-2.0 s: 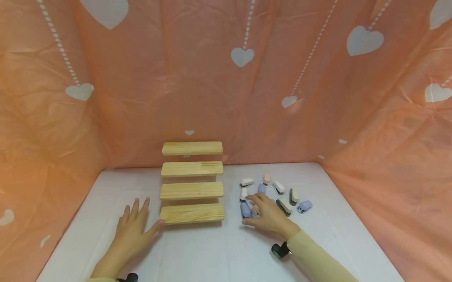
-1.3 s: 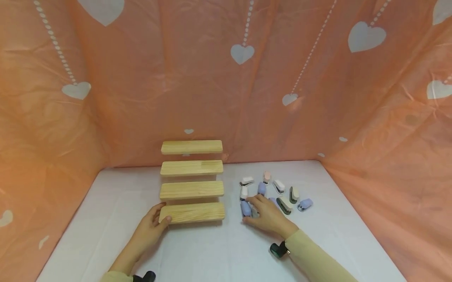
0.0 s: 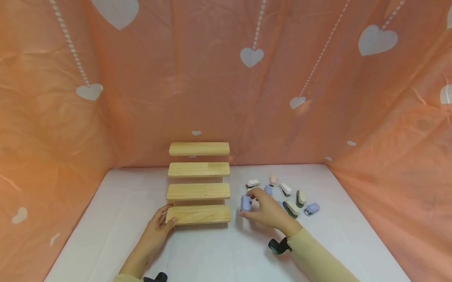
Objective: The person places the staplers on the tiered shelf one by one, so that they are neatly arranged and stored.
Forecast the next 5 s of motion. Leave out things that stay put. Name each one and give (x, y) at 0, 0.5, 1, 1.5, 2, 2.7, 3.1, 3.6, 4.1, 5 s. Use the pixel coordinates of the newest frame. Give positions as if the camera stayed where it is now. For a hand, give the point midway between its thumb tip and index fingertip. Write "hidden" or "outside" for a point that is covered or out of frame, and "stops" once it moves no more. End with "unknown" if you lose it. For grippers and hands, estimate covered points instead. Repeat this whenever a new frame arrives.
lavender mini stapler: (246, 204) (229, 172) (200, 147) (182, 144) stops
right hand: (240, 206) (224, 174) (194, 147) (176, 144) (175, 142) (234, 175) (254, 199) (258, 206) (257, 211) (260, 216)

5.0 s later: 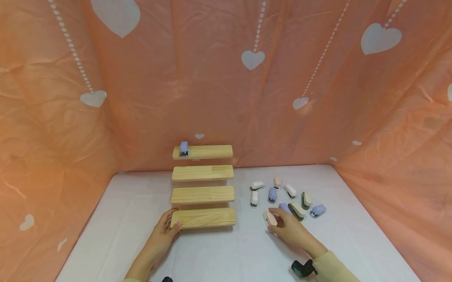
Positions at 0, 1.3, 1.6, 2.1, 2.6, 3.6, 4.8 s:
pink mini stapler: (270, 219) (258, 200) (242, 177) (213, 148) (206, 145) stops
right hand: (265, 219) (252, 200) (236, 178) (208, 148) (200, 145) (207, 146) (247, 189)

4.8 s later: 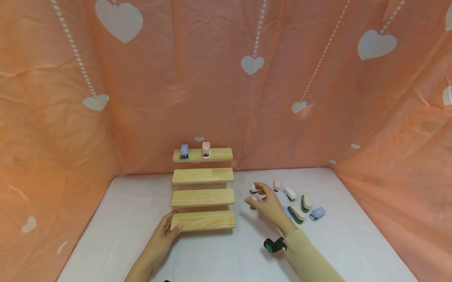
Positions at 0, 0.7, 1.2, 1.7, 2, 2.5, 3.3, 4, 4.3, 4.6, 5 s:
white mini stapler: (254, 201) (254, 201) (254, 201) (253, 202) (253, 203) (252, 195) (244, 170) (227, 148) stops
right hand: (247, 191) (247, 197) (248, 200) (247, 203) (247, 204) (247, 195) (239, 170) (221, 147) stops

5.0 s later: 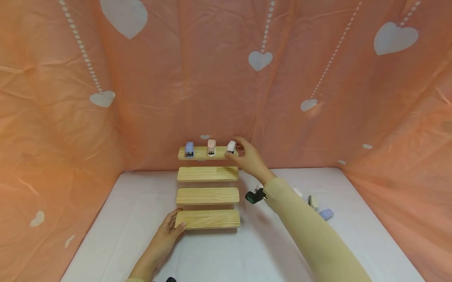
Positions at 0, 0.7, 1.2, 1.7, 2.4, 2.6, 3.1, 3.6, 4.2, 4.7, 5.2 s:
white mini stapler: (261, 188) (261, 188) (261, 188) (261, 188) (261, 187) (258, 188) (257, 188) (255, 187) (255, 188) (258, 183) (257, 176)
right hand: (226, 146) (228, 147) (244, 160) (258, 177) (257, 187) (255, 187) (255, 187) (251, 188) (252, 188) (255, 183) (255, 175)

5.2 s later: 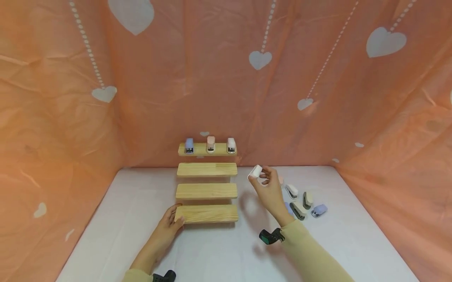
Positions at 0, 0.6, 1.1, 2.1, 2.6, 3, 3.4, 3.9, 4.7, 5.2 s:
white mini stapler: (255, 172) (219, 169) (202, 165) (187, 165) stops
right hand: (253, 172) (217, 170) (199, 168) (186, 168) (193, 173) (228, 178) (270, 190) (291, 201) (291, 207) (292, 207)

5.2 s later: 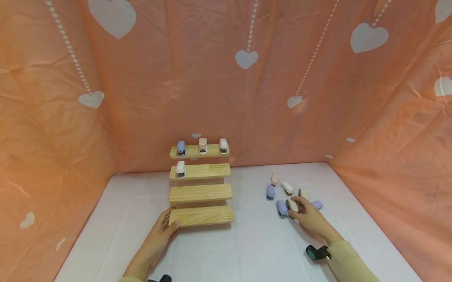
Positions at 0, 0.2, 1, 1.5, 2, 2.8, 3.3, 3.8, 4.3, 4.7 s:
cream and green mini stapler: (292, 206) (292, 206) (288, 194) (264, 183) (231, 172) (204, 167) stops
right hand: (287, 205) (286, 204) (283, 191) (259, 182) (227, 172) (199, 168) (199, 170) (200, 169) (219, 172) (246, 178)

